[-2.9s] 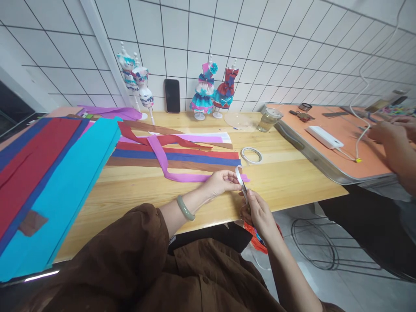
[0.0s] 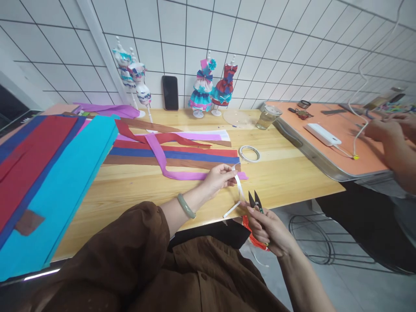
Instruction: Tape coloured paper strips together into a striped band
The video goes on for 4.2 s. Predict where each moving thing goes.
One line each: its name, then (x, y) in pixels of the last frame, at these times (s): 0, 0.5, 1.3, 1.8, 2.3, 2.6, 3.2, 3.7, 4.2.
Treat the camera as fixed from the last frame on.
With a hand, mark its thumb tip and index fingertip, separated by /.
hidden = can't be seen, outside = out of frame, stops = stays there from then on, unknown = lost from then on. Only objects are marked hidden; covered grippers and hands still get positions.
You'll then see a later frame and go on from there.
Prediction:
black thread snips: (256, 205) (268, 208) (249, 201) (248, 197) (247, 194) (246, 191) stops
white tape strip: (239, 187) (241, 185) (240, 181) (241, 177) stops
left hand: (240, 173)/(233, 173) (239, 175)/(232, 173) (242, 181)/(237, 172) stops
right hand: (248, 208)/(246, 215) (264, 210)/(257, 210) (251, 199)/(250, 210) (251, 194)/(250, 208) (250, 191)/(248, 202) (249, 190)/(246, 199) stops

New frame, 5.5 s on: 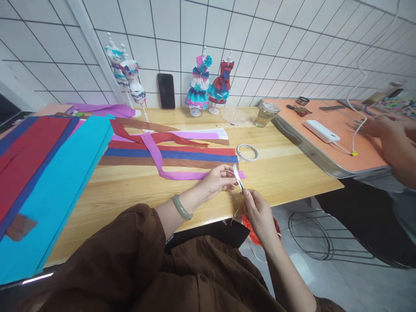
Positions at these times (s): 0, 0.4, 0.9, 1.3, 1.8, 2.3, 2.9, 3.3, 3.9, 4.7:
white tape strip: (237, 174) (237, 174) (236, 174) (237, 174) (238, 174) (239, 176) (239, 174) (241, 174) (243, 176) (244, 179)
left hand: (240, 181)/(235, 172) (241, 183)/(235, 172) (241, 183)/(235, 172) (242, 184)/(236, 173) (243, 186)/(238, 176) (243, 187)/(240, 177) (243, 187)/(240, 175) (244, 187)/(241, 174) (243, 184)/(243, 176) (246, 187)/(245, 187)

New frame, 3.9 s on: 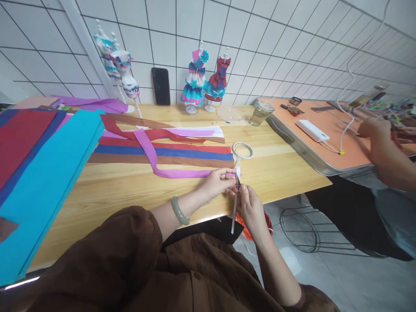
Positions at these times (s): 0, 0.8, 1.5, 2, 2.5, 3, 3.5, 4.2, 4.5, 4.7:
black thread snips: (239, 184) (242, 186) (242, 187) (241, 186) (241, 186) (242, 188) (244, 190) (243, 198) (244, 199) (243, 203)
white tape strip: (238, 174) (239, 177) (239, 178) (239, 177) (238, 177) (239, 179) (240, 181) (239, 182) stops
left hand: (238, 182)/(238, 174) (241, 184)/(240, 185) (242, 184)/(240, 184) (241, 184)/(239, 185) (242, 184)/(240, 185) (243, 185)/(239, 186) (240, 178)/(239, 183) (242, 181)/(238, 181) (239, 177)/(235, 178) (237, 177)/(233, 176)
right hand: (243, 186)/(236, 194) (247, 190)/(242, 200) (246, 189)/(241, 199) (246, 189)/(240, 199) (245, 189)/(238, 197) (245, 190)/(239, 198) (248, 192)/(241, 201) (247, 199)/(243, 211) (247, 200)/(242, 207) (248, 205)/(245, 217)

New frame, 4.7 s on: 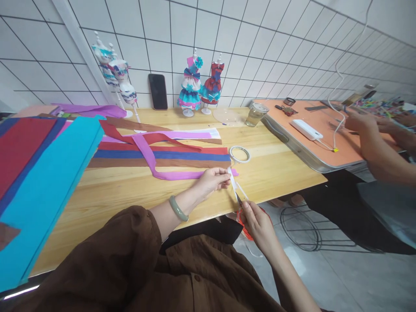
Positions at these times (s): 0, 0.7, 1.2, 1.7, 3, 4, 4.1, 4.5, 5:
black thread snips: (240, 202) (260, 170) (252, 158) (258, 170) (267, 212) (278, 209) (272, 210) (267, 210) (280, 216)
white tape strip: (233, 182) (234, 183) (235, 181) (235, 183) (242, 193) (237, 189) stops
left hand: (234, 176)/(230, 176) (234, 179)/(231, 176) (238, 184)/(234, 181) (235, 180)/(234, 176) (238, 188)/(240, 184) (239, 188)/(239, 182) (240, 188)/(238, 183) stops
right hand: (245, 203)/(242, 215) (252, 173)/(254, 170) (251, 161)/(249, 156) (251, 173)/(246, 169) (259, 218)/(252, 213) (261, 212)/(263, 208) (258, 212)/(259, 208) (256, 211)/(256, 210) (267, 210)/(264, 206)

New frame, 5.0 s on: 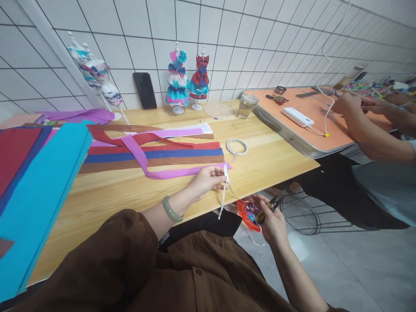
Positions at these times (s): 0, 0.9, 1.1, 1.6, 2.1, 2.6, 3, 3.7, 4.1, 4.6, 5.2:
black thread snips: (273, 205) (239, 204) (239, 204) (239, 202) (252, 198) (256, 194) (258, 187) (252, 200) (239, 197) stops
left hand: (230, 179)/(227, 175) (234, 185)/(231, 181) (234, 185)/(232, 180) (234, 187)/(232, 180) (233, 190)/(232, 179) (234, 190)/(233, 180) (234, 188)/(231, 178) (232, 187)/(231, 177) (233, 184)/(232, 178) (236, 186)/(232, 181) (237, 188)/(235, 184)
right hand: (260, 200)/(258, 196) (243, 201)/(235, 210) (242, 201)/(235, 210) (242, 200)/(235, 208) (236, 201)/(242, 199) (243, 196)/(245, 195) (242, 191)/(245, 184) (255, 194)/(242, 197) (241, 194)/(237, 205) stops

